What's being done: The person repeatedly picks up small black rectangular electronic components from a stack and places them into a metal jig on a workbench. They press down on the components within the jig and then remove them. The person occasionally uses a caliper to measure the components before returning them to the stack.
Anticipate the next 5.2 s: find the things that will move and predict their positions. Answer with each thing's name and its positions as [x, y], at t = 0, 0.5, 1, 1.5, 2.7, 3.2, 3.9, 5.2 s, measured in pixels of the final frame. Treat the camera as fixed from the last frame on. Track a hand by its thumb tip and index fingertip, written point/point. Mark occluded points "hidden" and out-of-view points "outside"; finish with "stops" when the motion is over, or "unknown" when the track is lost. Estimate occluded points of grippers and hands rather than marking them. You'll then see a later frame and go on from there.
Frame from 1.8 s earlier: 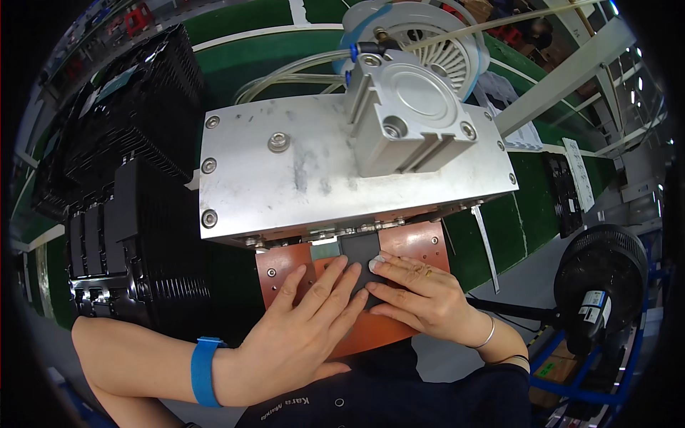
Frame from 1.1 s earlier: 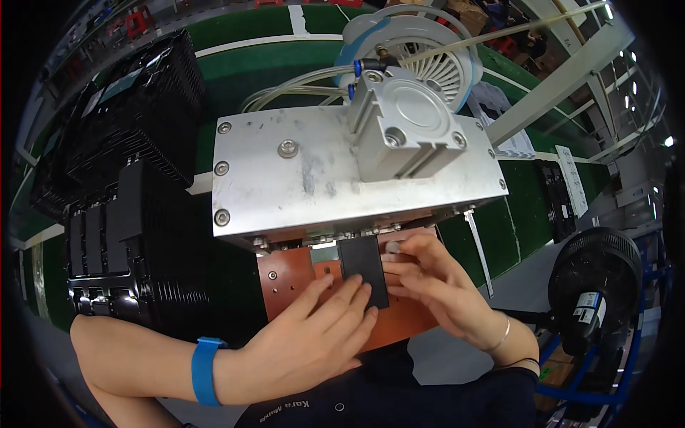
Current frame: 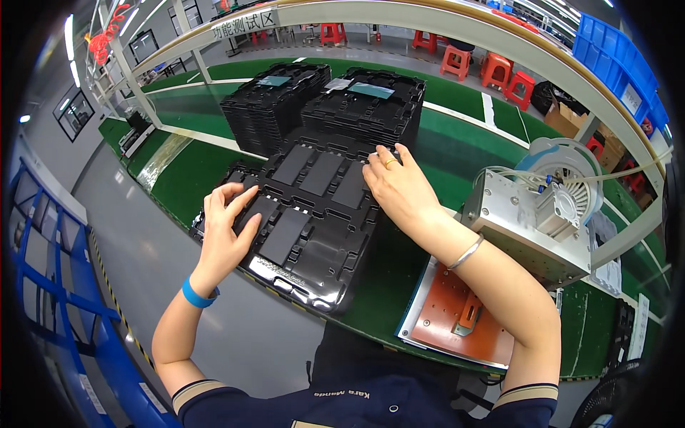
black rectangular battery cell: [444, 240] [498, 314] [489, 318] [484, 319] [487, 301] [487, 300] [488, 301] [488, 308]
left hand: [255, 215]/[256, 190] [262, 194]/[273, 167] [435, 369]/[470, 339] [426, 376]/[464, 341] [441, 362]/[477, 317] [443, 358]/[477, 314] [444, 355]/[477, 314] [492, 311]/[484, 316]
right hand: [383, 183]/[372, 162] [499, 325]/[494, 308] [495, 316]/[495, 301] [491, 315]/[491, 294] [473, 341]/[486, 317] [474, 338]/[486, 313] [474, 337]/[485, 313] [549, 322]/[565, 306]

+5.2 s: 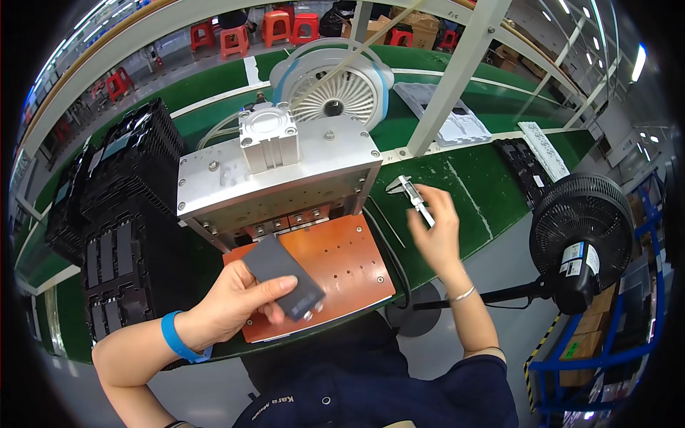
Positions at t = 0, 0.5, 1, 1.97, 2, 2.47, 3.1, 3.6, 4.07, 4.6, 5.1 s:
black rectangular battery cell: [100, 319] [100, 319] [100, 319] [100, 319] [100, 319] [100, 319] [100, 319] [100, 319] [100, 319] [100, 319] [74, 316]
black rectangular battery cell: [283, 277] [270, 261] [264, 270] [262, 271] [263, 270] [262, 269] [265, 264] [126, 306] [158, 312] [156, 308] [128, 299]
digital caliper: [417, 203] [436, 203] [369, 247] [358, 251] [359, 250] [350, 259] [349, 257] [445, 197] [438, 196] [417, 210] [419, 216]
black plastic tray: [116, 284] [116, 284] [116, 284] [116, 284] [116, 284] [116, 284] [116, 284] [116, 284] [116, 284] [122, 294] [82, 304]
left hand: [291, 275]/[297, 281] [278, 258]/[283, 250] [277, 264]/[287, 260] [276, 264]/[285, 260] [277, 263]/[286, 259] [275, 261]/[279, 258] [280, 258]/[285, 255] [127, 317]/[116, 296] [159, 339]/[135, 310] [94, 325]/[92, 322] [63, 317]/[61, 297]
right hand: [410, 220]/[415, 195] [441, 220]/[446, 205] [375, 272]/[388, 229] [363, 273]/[373, 232] [364, 273]/[374, 232] [357, 280]/[364, 239] [363, 275]/[372, 235] [444, 205]/[454, 193] [435, 202]/[446, 194] [395, 218]/[396, 198] [325, 274]/[312, 260]

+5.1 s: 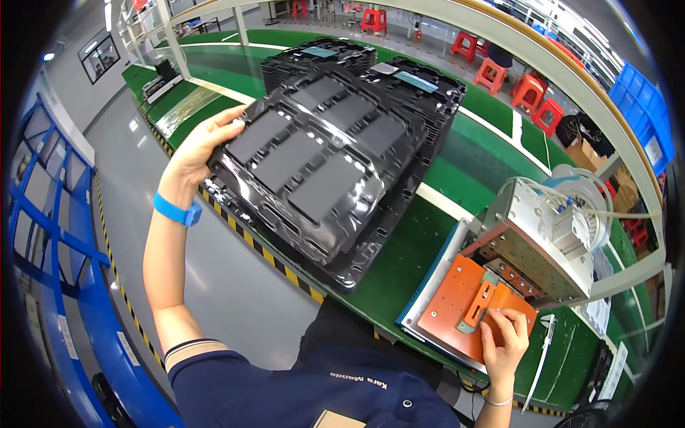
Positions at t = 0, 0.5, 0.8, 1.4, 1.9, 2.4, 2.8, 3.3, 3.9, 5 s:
black rectangular battery cell: [257, 137] [203, 149] [224, 172] [232, 173] hidden hidden hidden hidden hidden hidden
black rectangular battery cell: [325, 186] [243, 168] [263, 187] [265, 191] hidden hidden hidden hidden hidden hidden
black rectangular battery cell: hidden [393, 168] [393, 168] [393, 168] [393, 168] [386, 173] [406, 187] [481, 327] [475, 329] [481, 310]
black rectangular battery cell: hidden [336, 137] [336, 137] [336, 137] [336, 137] [334, 137] [378, 151] [406, 180] stops
black plastic tray: [316, 150] [225, 141] [237, 164] [242, 168] [242, 168] [242, 168] hidden hidden hidden hidden
left hand: [241, 123]/[253, 109] [195, 142]/[201, 133] [220, 165]/[217, 159] [219, 172]/[218, 165] [289, 121]/[285, 113] [343, 140]/[315, 128] [381, 145]/[359, 150] [450, 284]/[453, 269] [409, 370]/[460, 347] [437, 361]/[473, 325]
right hand: [484, 327]/[493, 312] [491, 321]/[495, 310] [496, 319]/[497, 310] [496, 321]/[498, 311] [448, 210]/[449, 197] [393, 161]/[396, 156] [429, 196]/[428, 182] [488, 343]/[491, 323] [490, 320]/[493, 299] [472, 342]/[485, 323]

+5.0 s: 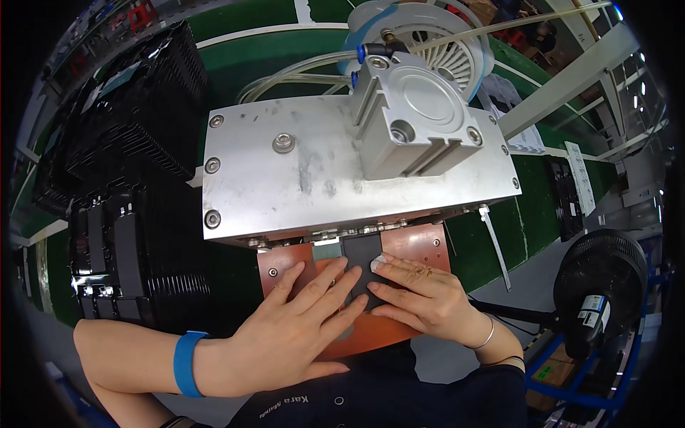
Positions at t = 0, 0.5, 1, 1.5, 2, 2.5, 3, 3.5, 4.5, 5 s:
black rectangular battery cell: [362, 267] [364, 270] [347, 305] [85, 230] [79, 241] stops
black rectangular battery cell: [126, 248] [126, 248] [126, 248] [139, 262] [300, 333] [372, 297] [369, 297] [370, 295] [363, 268] [363, 268]
left hand: [348, 370]/[360, 303] [346, 362]/[361, 308] [340, 321]/[320, 315] [80, 233]/[70, 214] [75, 272]/[53, 227] [334, 376]/[363, 324] [341, 379]/[366, 321] [344, 383]/[366, 320] [349, 363]/[361, 296] [345, 363]/[361, 296]
right hand: [379, 311]/[376, 285] [396, 315]/[386, 275] [367, 317]/[377, 290] [160, 245]/[127, 240] [340, 319]/[292, 315] [389, 280]/[376, 265] [381, 275]/[365, 255] [385, 323]/[381, 294] [378, 310]/[377, 282] [375, 310]/[375, 281]

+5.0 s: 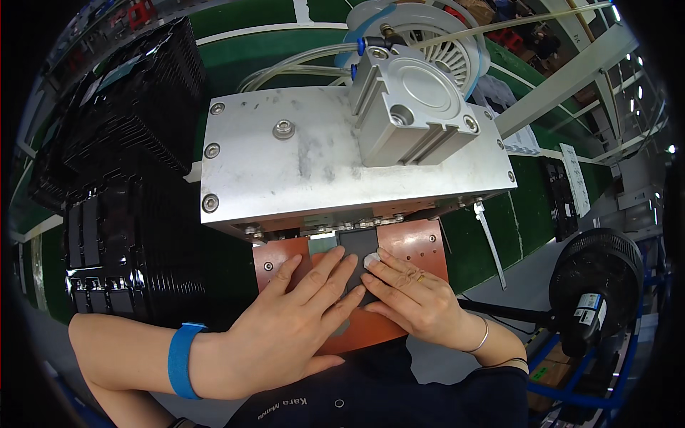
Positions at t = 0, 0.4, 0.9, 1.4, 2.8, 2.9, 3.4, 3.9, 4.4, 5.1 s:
black rectangular battery cell: [359, 263] [358, 263] [357, 265] [357, 264] [115, 230] stops
black rectangular battery cell: [91, 232] [91, 232] hidden hidden [105, 225] [110, 216] [119, 214] [130, 186] [122, 210] [122, 210]
black rectangular battery cell: [106, 313] [106, 313] [106, 313] [106, 313] [106, 313] [106, 313] [112, 331] [102, 331] [387, 285] [365, 292]
left hand: [340, 360]/[357, 292] [339, 363]/[356, 294] [338, 366]/[355, 296] [337, 363]/[353, 297] [104, 212]/[85, 207] [112, 212]/[91, 200] [124, 203]/[108, 196] [130, 162]/[119, 193] [248, 286]/[191, 278] [346, 374]/[370, 322]
right hand: [370, 307]/[371, 276] [369, 309]/[369, 278] [368, 311]/[369, 279] [372, 324]/[362, 284] [194, 349]/[185, 336] [155, 333]/[148, 321] [127, 317]/[120, 309] [125, 323]/[113, 313] [412, 290]/[396, 282] [374, 273]/[361, 249]

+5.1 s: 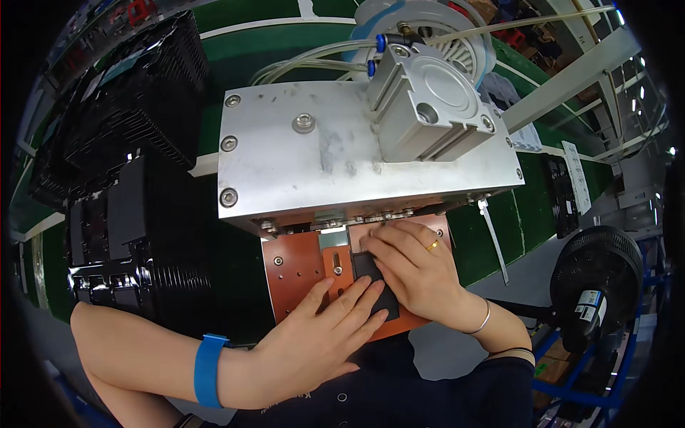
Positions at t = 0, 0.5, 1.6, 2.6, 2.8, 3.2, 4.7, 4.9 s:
black rectangular battery cell: [126, 203] [126, 203] [126, 203] [145, 200] [149, 200] [158, 199] [375, 288] [376, 288]
black rectangular battery cell: [375, 285] [372, 282] [368, 258] [158, 233] [103, 217] [100, 222] [93, 225] [93, 225]
left hand: [354, 368]/[378, 314] [353, 369]/[377, 314] [353, 354]/[368, 293] [171, 267]/[167, 249] [94, 211]/[90, 192] [82, 212]/[77, 191] [343, 368]/[371, 308] [344, 369]/[372, 309]
right hand: [383, 266]/[370, 241] [389, 290]/[384, 262] [386, 304]/[379, 277] [278, 290]/[246, 261] [167, 207]/[130, 185] [170, 214]/[145, 189] [392, 257]/[378, 242] [397, 262]/[387, 249]

